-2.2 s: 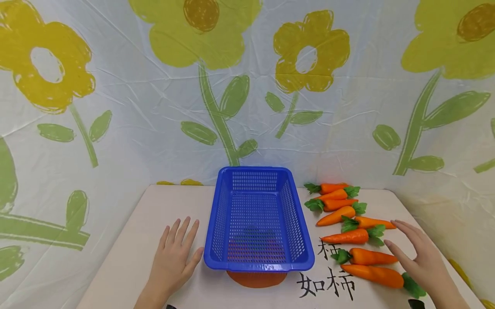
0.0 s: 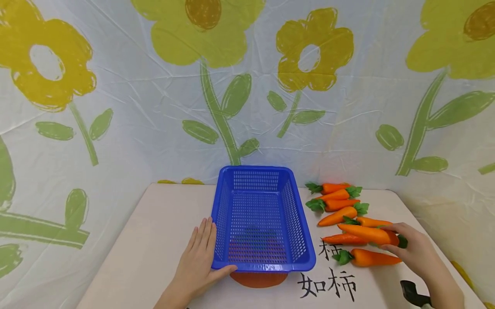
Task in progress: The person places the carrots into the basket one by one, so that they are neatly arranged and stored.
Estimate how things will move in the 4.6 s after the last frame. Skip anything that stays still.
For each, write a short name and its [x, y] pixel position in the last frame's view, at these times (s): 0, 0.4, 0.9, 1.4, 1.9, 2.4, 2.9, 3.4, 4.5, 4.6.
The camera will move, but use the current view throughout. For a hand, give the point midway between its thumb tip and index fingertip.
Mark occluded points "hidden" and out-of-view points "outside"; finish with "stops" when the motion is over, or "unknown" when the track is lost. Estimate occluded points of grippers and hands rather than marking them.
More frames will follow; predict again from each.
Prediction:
orange toy carrot: [374, 235] [362, 216] [343, 192] [319, 176] [282, 162] [261, 163] [253, 180] [254, 190] stops
right hand: [384, 240] [376, 221] [355, 196] [329, 178] [293, 163] [268, 164] [262, 182] [261, 190] [260, 174] [261, 172]

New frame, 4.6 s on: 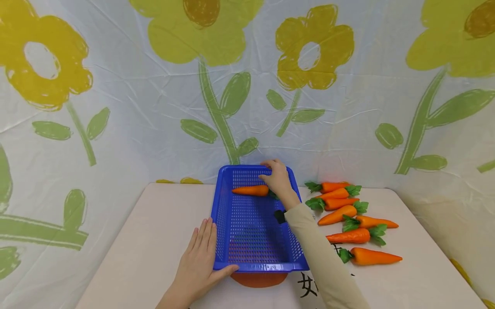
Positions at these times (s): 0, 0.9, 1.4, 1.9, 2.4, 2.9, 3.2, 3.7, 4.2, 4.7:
right hand: [261, 171] [294, 182] [346, 204] [384, 227] unknown

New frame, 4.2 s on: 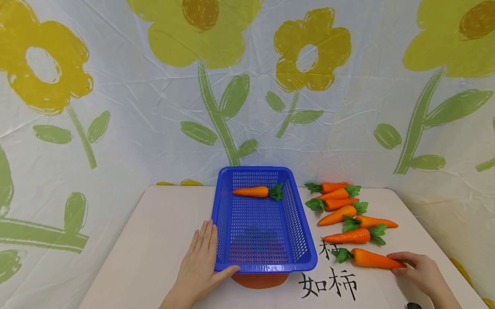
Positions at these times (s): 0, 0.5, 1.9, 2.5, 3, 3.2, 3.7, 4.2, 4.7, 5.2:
orange toy carrot: [370, 258] [367, 258] [363, 246] [359, 236] [355, 230] [352, 228] [338, 216] [323, 206] [307, 193] [287, 180]
right hand: [392, 265] [391, 263] [386, 251] [384, 243] [377, 235] [377, 233] [363, 223] [348, 211] [332, 197] [309, 184]

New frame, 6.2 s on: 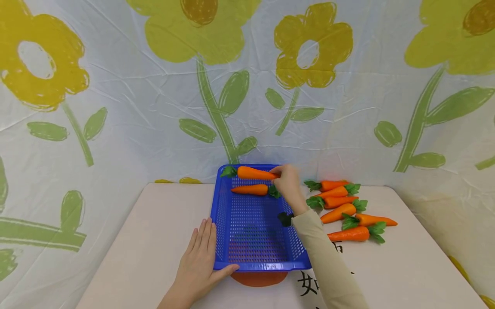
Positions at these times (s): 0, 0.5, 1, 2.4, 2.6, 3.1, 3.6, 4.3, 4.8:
orange toy carrot: [251, 173] [250, 186] [249, 197] stops
right hand: [273, 177] [271, 185] [269, 193] [270, 196] [270, 195] [270, 186] [273, 181] [295, 185] [326, 193]

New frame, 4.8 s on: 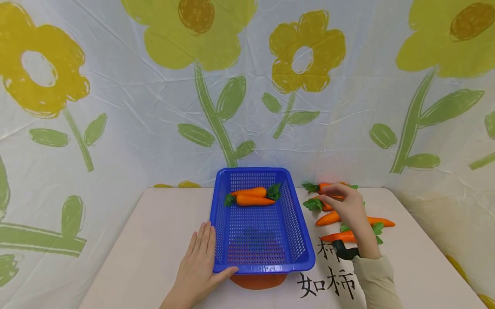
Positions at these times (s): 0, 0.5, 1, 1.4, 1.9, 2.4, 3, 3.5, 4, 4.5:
red-orange toy carrot: [346, 237] [346, 237] [346, 237] [350, 236] [350, 235] [350, 237] [350, 236] [350, 233] [350, 229] [348, 222]
right hand: [323, 194] [355, 208] [364, 224] [363, 234] [362, 237] [354, 229] [358, 237] [361, 236] [361, 233] [357, 225]

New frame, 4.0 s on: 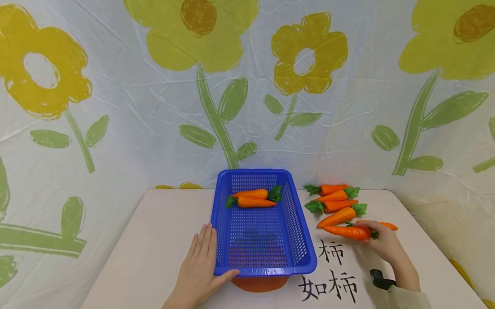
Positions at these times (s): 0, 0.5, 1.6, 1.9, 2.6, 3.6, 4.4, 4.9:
red-orange toy carrot: [353, 232] [350, 225] [328, 196] [317, 190] [283, 179] [256, 194] [257, 208] [258, 209]
right hand: [363, 236] [359, 228] [337, 199] [326, 191] [292, 180] [265, 193] [266, 205] [263, 204]

